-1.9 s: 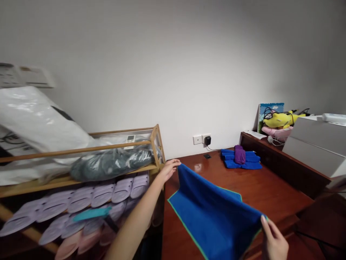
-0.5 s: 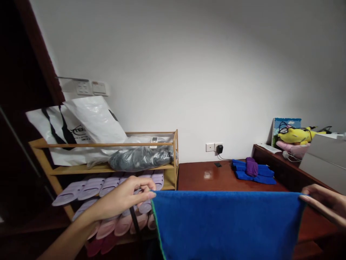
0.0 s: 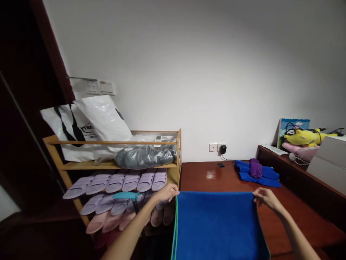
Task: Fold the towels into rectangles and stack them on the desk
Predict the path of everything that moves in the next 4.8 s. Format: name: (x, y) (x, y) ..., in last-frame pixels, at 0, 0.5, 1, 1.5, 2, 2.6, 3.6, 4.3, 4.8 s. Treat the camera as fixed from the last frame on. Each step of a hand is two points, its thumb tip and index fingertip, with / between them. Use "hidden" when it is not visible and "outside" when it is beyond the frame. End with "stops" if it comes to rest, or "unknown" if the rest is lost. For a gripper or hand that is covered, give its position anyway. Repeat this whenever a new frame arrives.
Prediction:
blue towel with green trim: (218, 225) (212, 216) (213, 219) (214, 217) (214, 213) (213, 214) (218, 212) (211, 209) (213, 203)
left hand: (182, 193)/(178, 197) (188, 190)/(187, 187) (196, 201)/(194, 192) (198, 212)/(195, 199) (199, 244)/(199, 222) (204, 229)/(201, 210) (201, 202)/(201, 190) (196, 192)/(195, 183) (197, 219)/(199, 203)
right hand: (252, 192)/(256, 197) (233, 191)/(232, 190) (228, 200)/(231, 192) (230, 217)/(232, 204) (234, 226)/(236, 213) (223, 223)/(227, 210) (203, 197)/(199, 192) (226, 193)/(229, 185) unknown

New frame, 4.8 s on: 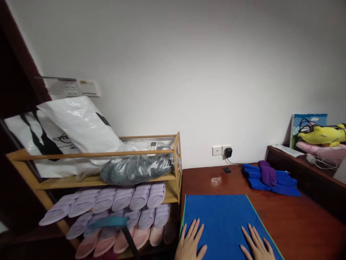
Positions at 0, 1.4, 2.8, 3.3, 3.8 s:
blue towel with green trim: (223, 225) (219, 210) (208, 188) (211, 187) (211, 187)
purple towel: (268, 174) (268, 174) (268, 174) (268, 168) (268, 161)
left hand: (204, 247)/(205, 224) (204, 242)/(204, 222) (201, 217)/(201, 205) (198, 219)/(200, 205) (201, 217)/(201, 203)

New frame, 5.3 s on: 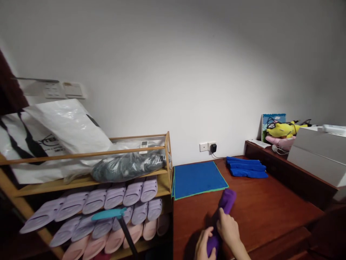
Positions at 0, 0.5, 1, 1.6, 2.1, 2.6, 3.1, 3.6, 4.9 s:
purple towel: (221, 219) (216, 224) (209, 234) (218, 233) (224, 230) (218, 232) (229, 223) (230, 225) (231, 231)
left hand: (211, 254)/(213, 231) (211, 258)/(211, 241) (182, 242)/(186, 223) (195, 238)/(201, 219) (225, 242)/(224, 226) (173, 246)/(182, 226) (209, 246)/(207, 228) (187, 239)/(187, 225) (171, 259)/(179, 235)
right hand: (222, 221)/(219, 213) (221, 220)/(219, 223) (229, 231)/(229, 234) (242, 225)/(244, 233) (226, 224)/(228, 212) (227, 226)/(231, 213) (244, 224)/(245, 210) (252, 220)/(252, 207) (265, 222)/(261, 210)

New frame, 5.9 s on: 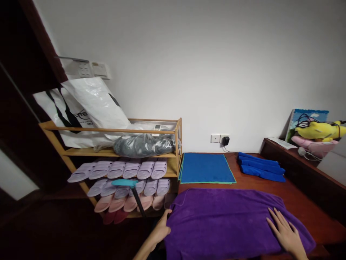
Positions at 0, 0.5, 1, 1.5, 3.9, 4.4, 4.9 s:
purple towel: (230, 223) (230, 225) (233, 225) (232, 219) (228, 208) (229, 203) (226, 196)
left hand: (170, 232)/(173, 213) (158, 245)/(170, 230) (183, 214)/(183, 202) (178, 210)/(185, 205) (170, 179)/(169, 179) (178, 175)/(178, 175) (181, 175)/(180, 170)
right hand: (271, 225)/(268, 211) (270, 225)/(268, 211) (271, 225)/(270, 211) (276, 199)/(276, 196) unknown

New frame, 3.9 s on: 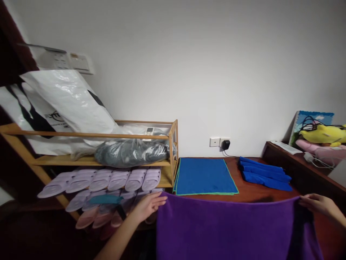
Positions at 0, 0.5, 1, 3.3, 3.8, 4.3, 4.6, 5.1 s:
purple towel: (234, 230) (234, 222) (230, 213) (233, 218) (237, 218) (250, 242) (276, 226) (233, 230)
left hand: (163, 193)/(162, 194) (174, 187)/(173, 187) (177, 187)/(175, 181) (228, 187)/(226, 183) (229, 188)/(227, 184) (229, 170)/(224, 170) (210, 153)/(209, 152) (178, 153)/(179, 149)

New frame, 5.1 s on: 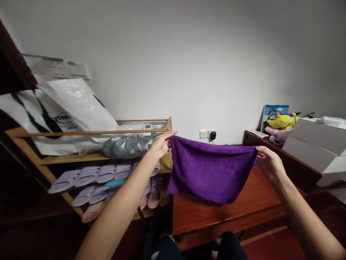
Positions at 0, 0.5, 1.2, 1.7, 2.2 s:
purple towel: (211, 170) (202, 169) (203, 169) (208, 174) (210, 205)
left hand: (176, 134)/(176, 133) (168, 138)/(166, 137) (167, 142)/(166, 142) (164, 154)/(160, 155) (158, 166)/(156, 166)
right hand: (256, 148)/(257, 149) (242, 149)/(241, 145) (240, 145)/(241, 142) (256, 151)/(257, 151) (265, 160)/(267, 158)

